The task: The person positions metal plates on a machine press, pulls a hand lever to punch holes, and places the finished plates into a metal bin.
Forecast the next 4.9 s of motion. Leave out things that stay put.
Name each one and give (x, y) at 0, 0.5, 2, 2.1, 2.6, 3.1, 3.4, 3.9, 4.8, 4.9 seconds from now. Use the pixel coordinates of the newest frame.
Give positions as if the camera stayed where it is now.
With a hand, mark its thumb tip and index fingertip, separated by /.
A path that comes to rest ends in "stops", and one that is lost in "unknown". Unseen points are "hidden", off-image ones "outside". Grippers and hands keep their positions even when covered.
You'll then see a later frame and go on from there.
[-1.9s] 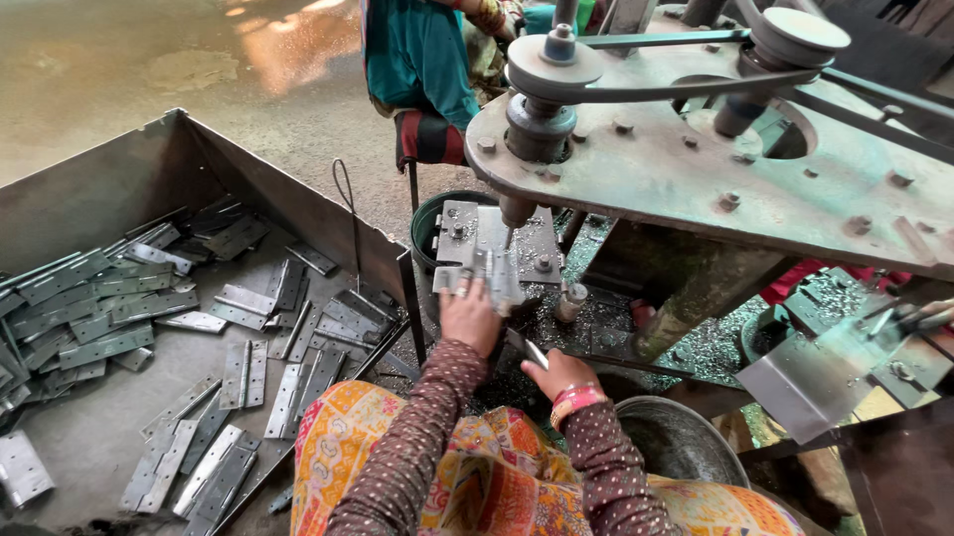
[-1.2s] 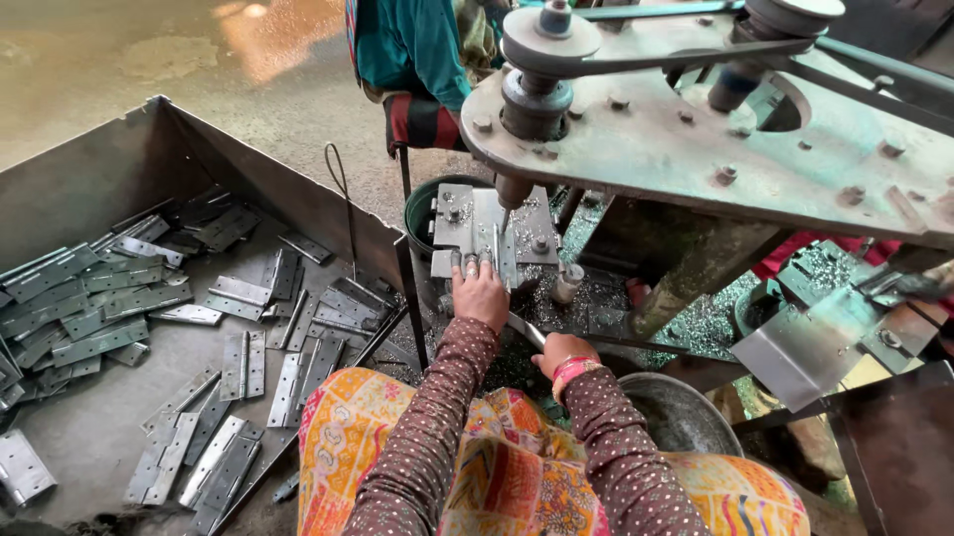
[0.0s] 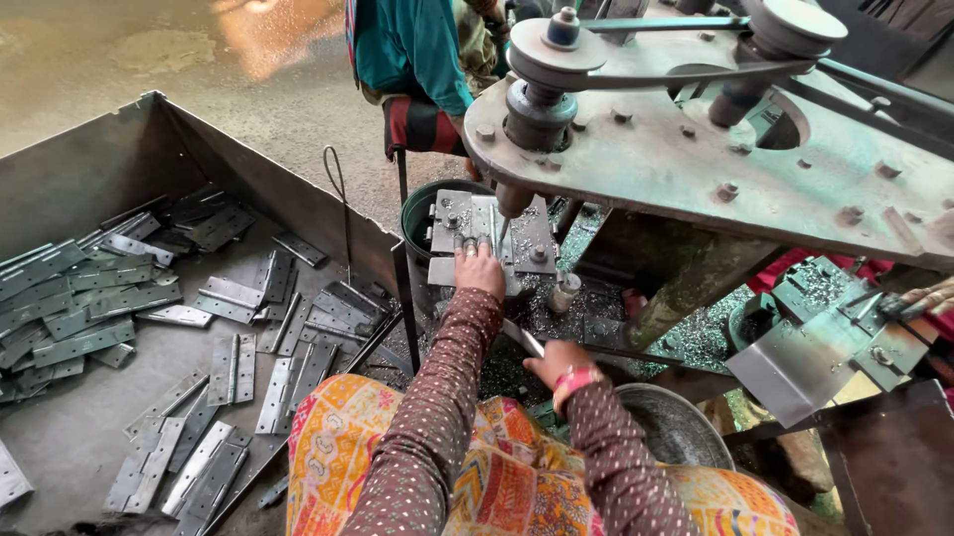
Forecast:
metal hand lever: (523, 338) (522, 339) (537, 354) (535, 358) (531, 353) (526, 365) (529, 345) (525, 350) (525, 370) (530, 357)
steel hinge plate: (487, 234) (483, 222) (499, 221) (499, 221) (499, 221) (497, 220) (498, 210) (493, 210) hidden hidden
steel hinge plate: (145, 465) (145, 465) (161, 436) (213, 387) (486, 275) (495, 272) (497, 265) (494, 264) (495, 235) (498, 230)
left hand: (494, 270)/(489, 271) (492, 264)/(483, 263) (179, 424)/(166, 420) (222, 381)/(201, 373) (504, 292)/(482, 270) (497, 295)/(489, 286) (497, 295)/(488, 289) (498, 294)/(489, 283) (500, 272)/(492, 258) (496, 281)/(491, 280)
right hand: (528, 370)/(549, 372) (530, 372)/(551, 370) (551, 384)/(569, 381) (546, 383)/(568, 381) (541, 380)/(561, 377) (535, 391)/(555, 390) (538, 379)/(558, 374) (534, 378)/(557, 380) (531, 396)/(554, 398) (530, 385)/(553, 386)

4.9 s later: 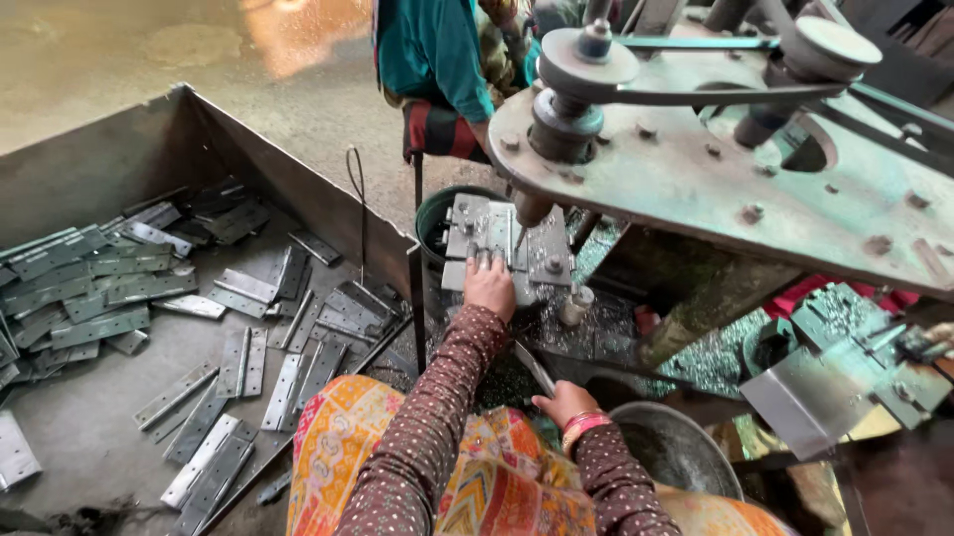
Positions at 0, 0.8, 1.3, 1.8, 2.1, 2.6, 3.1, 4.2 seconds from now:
steel hinge plate: (507, 237) (502, 273) (496, 255) (503, 286) (499, 268) (498, 259) (502, 244) (503, 231)
left hand: (502, 288)/(497, 287) (501, 322)/(496, 311) (515, 263)/(508, 267) (515, 307)/(492, 293) (498, 292)/(491, 283) (497, 284)/(504, 262) (502, 284)/(497, 280) (362, 335)/(353, 333)
right hand: (531, 395)/(554, 397) (553, 330)/(573, 325) (555, 332)/(577, 329) (552, 337)/(570, 336) (524, 384)/(551, 376) (530, 387)/(551, 380) (532, 383)/(555, 385) (569, 388)/(579, 383)

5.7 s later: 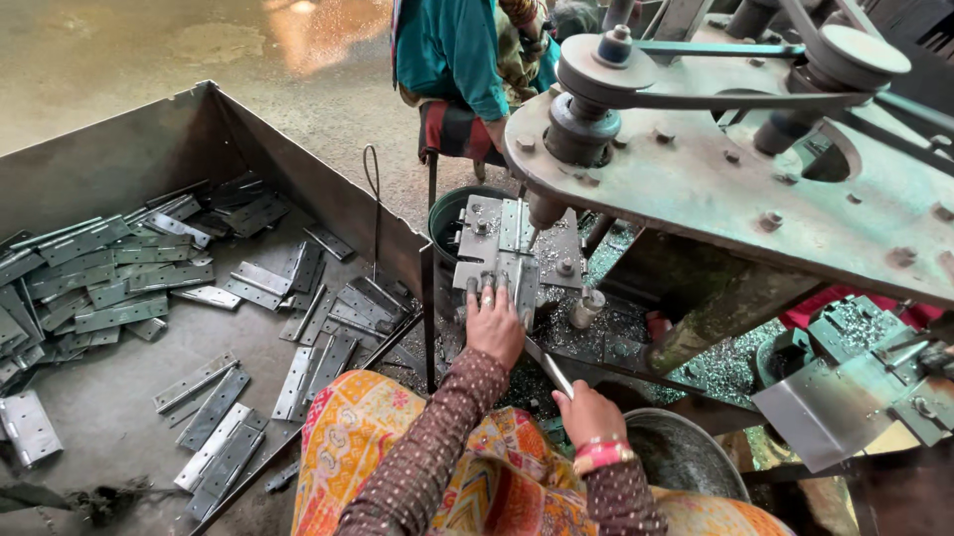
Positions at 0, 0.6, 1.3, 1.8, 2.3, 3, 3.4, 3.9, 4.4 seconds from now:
steel hinge plate: (516, 290) (516, 268) (516, 250) (515, 237) (516, 233) (516, 251) (508, 275) stops
left hand: (523, 314)/(506, 295) (514, 298)/(508, 283) (516, 282)/(509, 275) (511, 276)/(507, 268) (510, 270)/(507, 270) (521, 267)/(511, 268) (515, 313)/(485, 287) (520, 305)/(511, 295) (513, 302)/(503, 306)
right hand: (556, 393)/(576, 400) (537, 400)/(560, 401) (543, 375)/(568, 381) (541, 380)/(565, 374) (541, 384)/(565, 392) (564, 334)/(591, 329) (563, 337)/(585, 334) (534, 393)/(560, 381) (538, 408)/(560, 402)

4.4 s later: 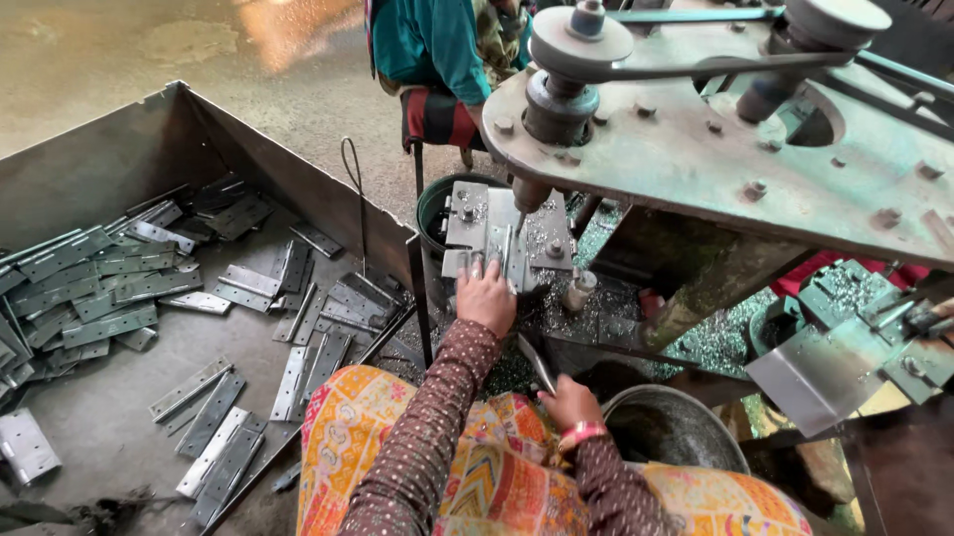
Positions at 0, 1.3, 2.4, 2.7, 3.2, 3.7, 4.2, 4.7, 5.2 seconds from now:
metal hand lever: (534, 362) (538, 350) (542, 345) (547, 349) (547, 353) (536, 348) (535, 356) (534, 358) (533, 370)
steel hinge plate: (505, 255) (512, 225) (506, 217) (506, 217) (506, 217) (506, 217) (507, 195) (505, 188) hidden
steel hinge plate: (210, 414) (210, 414) (203, 406) (210, 392) (343, 294) (500, 272) (505, 252) (504, 245) (505, 243)
left hand: (508, 288)/(498, 293) (510, 268)/(505, 261) (226, 396)/(216, 387) (225, 390)/(220, 378) (355, 299)/(353, 273) (508, 301)/(499, 280) (506, 283)/(497, 278) (507, 272)/(498, 270) (504, 278)/(498, 270)
right hand: (537, 392)/(559, 386) (539, 377)/(563, 375) (583, 365)/(587, 369) (587, 369)/(592, 375) (573, 372)/(578, 368) (549, 382)/(570, 386) (537, 388)/(558, 389) (542, 385)/(562, 391) (540, 395)/(560, 403)

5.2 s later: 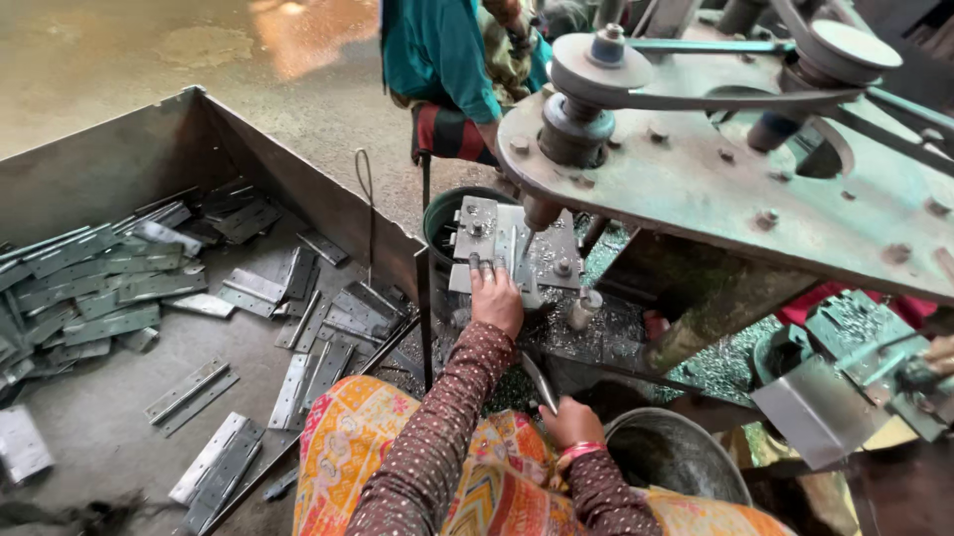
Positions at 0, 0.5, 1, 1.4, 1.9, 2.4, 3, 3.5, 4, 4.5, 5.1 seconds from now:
metal hand lever: (537, 378) (540, 375) (539, 368) (536, 345) (542, 346) (542, 346) (538, 373) (530, 372) (539, 360) (538, 365) (534, 373)
steel hinge plate: (513, 250) (513, 232) (511, 220) (510, 234) (516, 269) (508, 267) (512, 270) (508, 265) (512, 255) (511, 245) (509, 232)
left hand: (509, 285)/(503, 277) (517, 272)/(512, 263) (504, 260)/(502, 261) (506, 292)/(501, 283) (523, 273)/(511, 275) (514, 291)/(492, 259) (505, 290)/(499, 279) (502, 299)/(497, 287) (510, 278)/(502, 274) (506, 278)/(501, 276) (511, 273)/(505, 267)
right hand: (544, 404)/(564, 411) (542, 400)/(564, 406) (542, 393)/(562, 402) (552, 349)/(574, 355) (566, 329)/(591, 325) (563, 332)/(581, 330) (535, 398)/(559, 397) (537, 400)/(557, 402) (544, 386)/(563, 389) (537, 388)/(558, 390) (535, 396)/(555, 400)

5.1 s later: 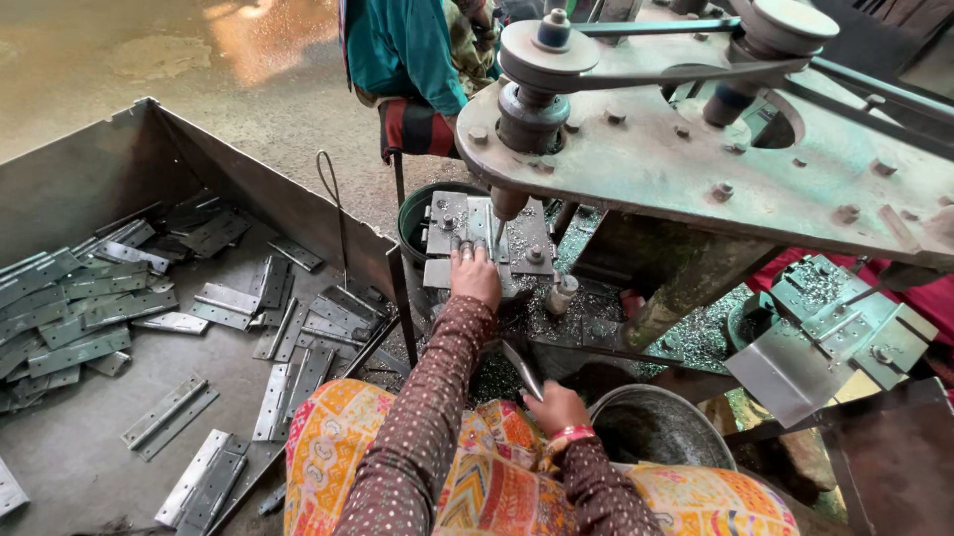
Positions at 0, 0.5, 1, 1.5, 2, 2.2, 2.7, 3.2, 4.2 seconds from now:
metal hand lever: (520, 368) (528, 365) (533, 348) (537, 352) (526, 349) (531, 350) (535, 351) (527, 347) (522, 343)
steel hinge plate: (210, 491) (210, 491) (210, 491) (227, 468) (228, 458) (309, 347) (494, 286) (492, 276) (488, 257)
left hand: (492, 270)/(486, 265) (490, 261)/(487, 261) (317, 371)/(310, 354) (220, 484)/(213, 458) (235, 468)/(224, 460) (304, 361)/(306, 351) (481, 308)/(477, 292) (496, 312)/(486, 303) (492, 286)/(483, 281)
right hand: (522, 391)/(542, 394) (528, 383)/(549, 390) (564, 371)/(572, 370) (577, 362)/(577, 364) (550, 365)/(556, 355) (554, 367)/(557, 360) (551, 368)/(552, 359) (547, 364)/(549, 352) (531, 369)/(552, 370)

